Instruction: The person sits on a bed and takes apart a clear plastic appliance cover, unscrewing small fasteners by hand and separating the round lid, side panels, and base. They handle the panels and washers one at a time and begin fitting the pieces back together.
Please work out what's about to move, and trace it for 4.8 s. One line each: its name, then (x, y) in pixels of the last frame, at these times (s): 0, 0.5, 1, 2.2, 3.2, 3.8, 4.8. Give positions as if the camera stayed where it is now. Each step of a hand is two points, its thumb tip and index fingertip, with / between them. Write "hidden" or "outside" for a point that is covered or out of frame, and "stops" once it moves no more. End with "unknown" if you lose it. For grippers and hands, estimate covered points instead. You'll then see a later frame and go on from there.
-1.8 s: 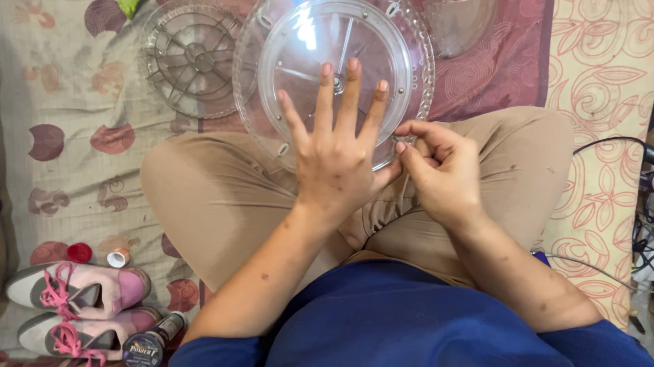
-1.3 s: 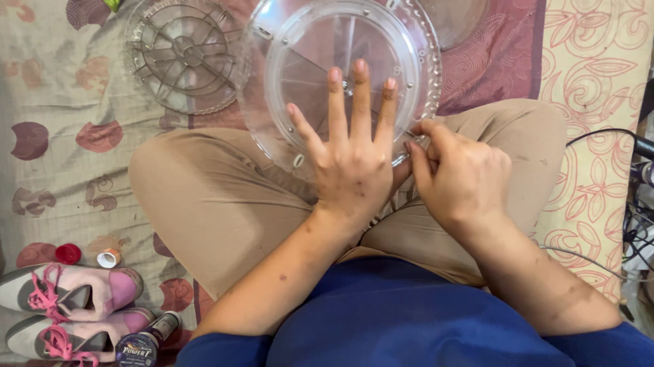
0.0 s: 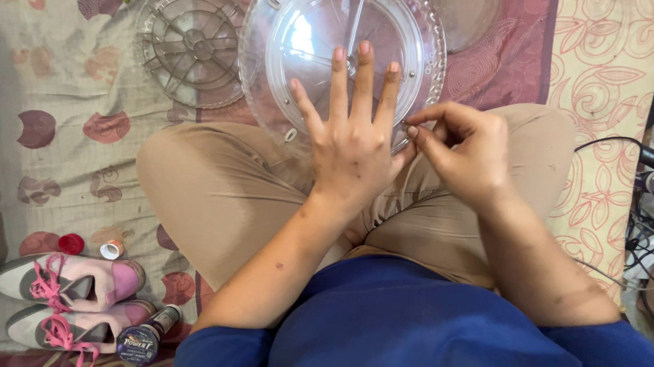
clear round turntable base: (345, 69) (332, 60) (316, 59) (345, 72) (357, 82) (350, 83) (351, 88)
small white washer: outside outside outside outside (436, 128) (428, 125) (432, 123)
left hand: (413, 142)/(395, 65) (352, 133)/(376, 66) (370, 163)/(361, 85) (310, 37)/outside (402, 160)/(389, 66) (406, 159)/(385, 62) (409, 159)/(383, 64)
right hand: (415, 129)/(413, 119) (441, 59)/(441, 57) (442, 17)/(411, 17) (391, 160)/(372, 164) (427, 139)/(434, 126) (422, 137)/(424, 126) (423, 136)/(423, 125)

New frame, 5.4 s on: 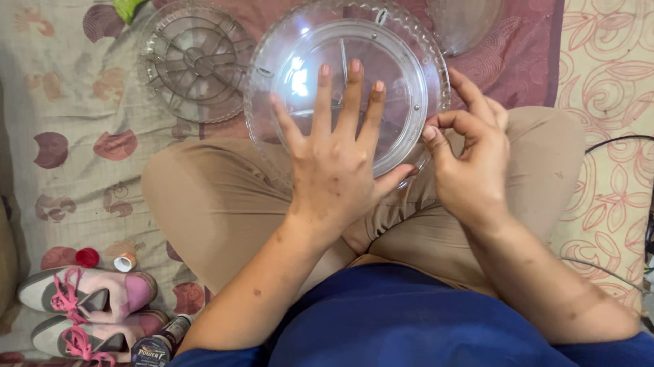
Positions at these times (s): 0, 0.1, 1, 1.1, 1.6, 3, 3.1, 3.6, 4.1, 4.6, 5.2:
clear round turntable base: (347, 100) (347, 101) (333, 96) (333, 97) (311, 111) (298, 105) (299, 103) (305, 101) (315, 96) (308, 96) (317, 153)
small white washer: (427, 126) (426, 126) hidden hidden hidden hidden hidden hidden (401, 145) hidden hidden
left hand: (410, 173)/(380, 80) (411, 170)/(379, 79) (400, 172)/(416, 122) (400, 164)/(411, 131) (388, 173)/(386, 155) (368, 164)/(371, 138) (365, 166)/(368, 138) (372, 171)/(371, 144) (399, 143)/(392, 134) (325, 35)/outside (359, 127)/(349, 85)
right hand: (424, 131)/(428, 128) (423, 131)/(426, 131) (409, 162)/(440, 85) (404, 169)/(438, 87) (389, 175)/(415, 97) (370, 173)/(397, 88) (372, 171)/(400, 88) (381, 158)/(404, 81) (401, 149)/(402, 132) (415, 75)/(420, 68) (394, 118)/(386, 83)

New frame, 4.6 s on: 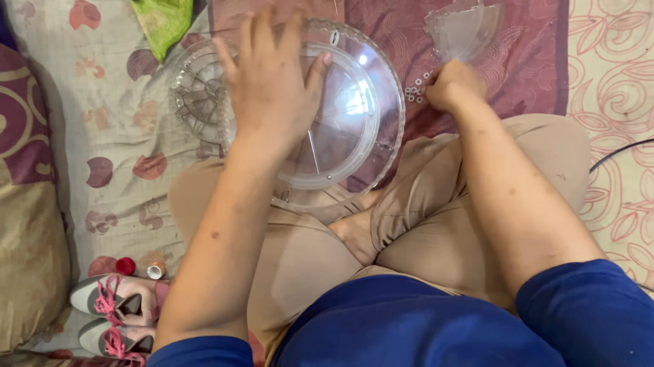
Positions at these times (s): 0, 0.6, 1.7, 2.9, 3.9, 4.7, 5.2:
clear round turntable base: (312, 114) (318, 167) (368, 168) (396, 176) (413, 170) (388, 168) (356, 147)
small white washer: (335, 38) (335, 38) (335, 38) (375, 136) (386, 132) (358, 133) (439, 5)
left hand: (324, 59)/(298, 10) (355, 141)/(344, 103) (329, 123)/(331, 95) (365, 161)/(364, 113) (378, 150)/(368, 103) (351, 150)/(342, 105) (299, 97)/(307, 68)
right hand: (424, 87)/(430, 80) (390, 131)/(383, 98) (394, 84)/(376, 65) (383, 143)/(384, 135) (392, 146)/(400, 138) (373, 137)/(372, 127) (454, 11)/(455, 15)

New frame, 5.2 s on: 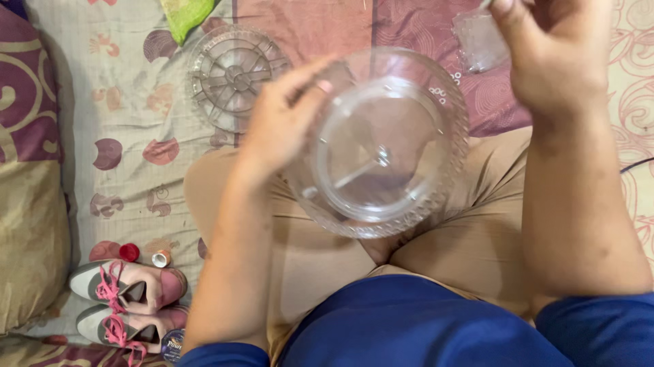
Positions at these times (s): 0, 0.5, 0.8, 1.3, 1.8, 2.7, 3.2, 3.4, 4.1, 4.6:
clear round turntable base: (378, 145) (321, 109) (313, 93) (352, 100) (416, 154) (444, 171) (442, 172) (434, 170) (391, 137) (369, 87)
small white washer: (310, 193) (310, 193) (310, 193) (310, 193) (310, 193) (405, 128) (407, 130) (404, 129) hidden hidden
left hand: (325, 90)/(334, 61) (239, 78)/(233, 33) (270, 151)/(221, 136) (298, 134)/(258, 85) (380, 154)/(339, 92) (422, 179)/(385, 114) (427, 179)/(388, 112) (421, 175)/(380, 108) (332, 124)/(309, 97) (278, 59)/(294, 63)
right hand: (491, 12)/(492, 17) (447, 75)/(454, 73) (445, 42)/(427, 34) (460, 95)/(456, 73) (389, 130)/(392, 106) (410, 137)/(411, 131) (412, 137)/(415, 127) (410, 136)/(411, 122) (456, 86)/(464, 78) (413, 137)/(410, 102)

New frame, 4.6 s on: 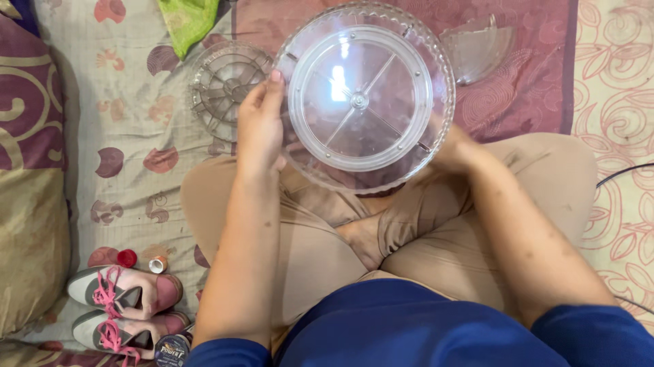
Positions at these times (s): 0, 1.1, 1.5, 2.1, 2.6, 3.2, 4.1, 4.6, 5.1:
clear round turntable base: (362, 99) (168, 66) (221, 73) (229, 82) (236, 85) stops
clear slotted divider panel: hidden (355, 101) (361, 98) (358, 98) (358, 97) (354, 95) (553, 13) outside (356, 32)
clear slotted divider panel: hidden (363, 88) (363, 88) (363, 88) (363, 88) (363, 88) (354, 83) (262, 57) (283, 75)
left hand: (274, 73)/(290, 77) (140, 113)/(151, 96) (193, 111)/(195, 102) (210, 113)/(211, 117) (211, 116)/(215, 124) (326, 140)/(289, 112) (319, 136)/(315, 126) (215, 117)/(192, 110) (221, 107)/(197, 96)
right hand: (406, 147)/(403, 113) (400, 158)/(397, 119) (397, 154)/(385, 128) (395, 154)/(386, 132) (393, 148)/(389, 134) (389, 137)/(392, 132) (494, 33)/(492, 40) outside (392, 21)/(398, 7)

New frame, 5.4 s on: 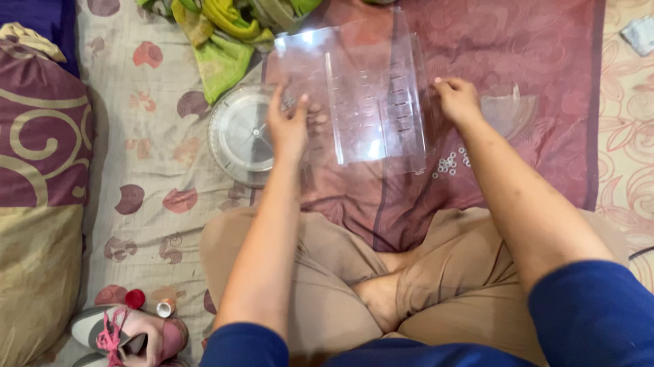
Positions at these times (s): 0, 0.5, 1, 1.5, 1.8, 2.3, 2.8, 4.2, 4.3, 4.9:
clear slotted divider panel: (380, 102) (376, 106) (378, 100) (377, 100) (378, 98) (378, 98) (376, 101) (517, 45) (521, 44) (520, 55)
clear slotted divider panel: (335, 94) (367, 106) (372, 102) (372, 102) (374, 100) (374, 100) (373, 103) (334, 90) (348, 120) (375, 120)
left hand: (307, 93)/(284, 75) (338, 106)/(331, 107) (349, 118)/(325, 96) (347, 125)/(336, 102) (281, 128)/(286, 138) (338, 157)/(322, 140) (348, 145)/(322, 131) (328, 144)/(325, 129) (337, 145)/(334, 126) (355, 152)/(356, 139)
right hand: (426, 66)/(424, 69) (420, 113)/(413, 93) (417, 108)/(420, 88) (420, 101)/(432, 76) (472, 89)/(482, 87) (424, 123)/(432, 115) (412, 114)/(427, 96) (562, 63)/(578, 55) (572, 57)/(604, 50) (500, 99)/(537, 99)

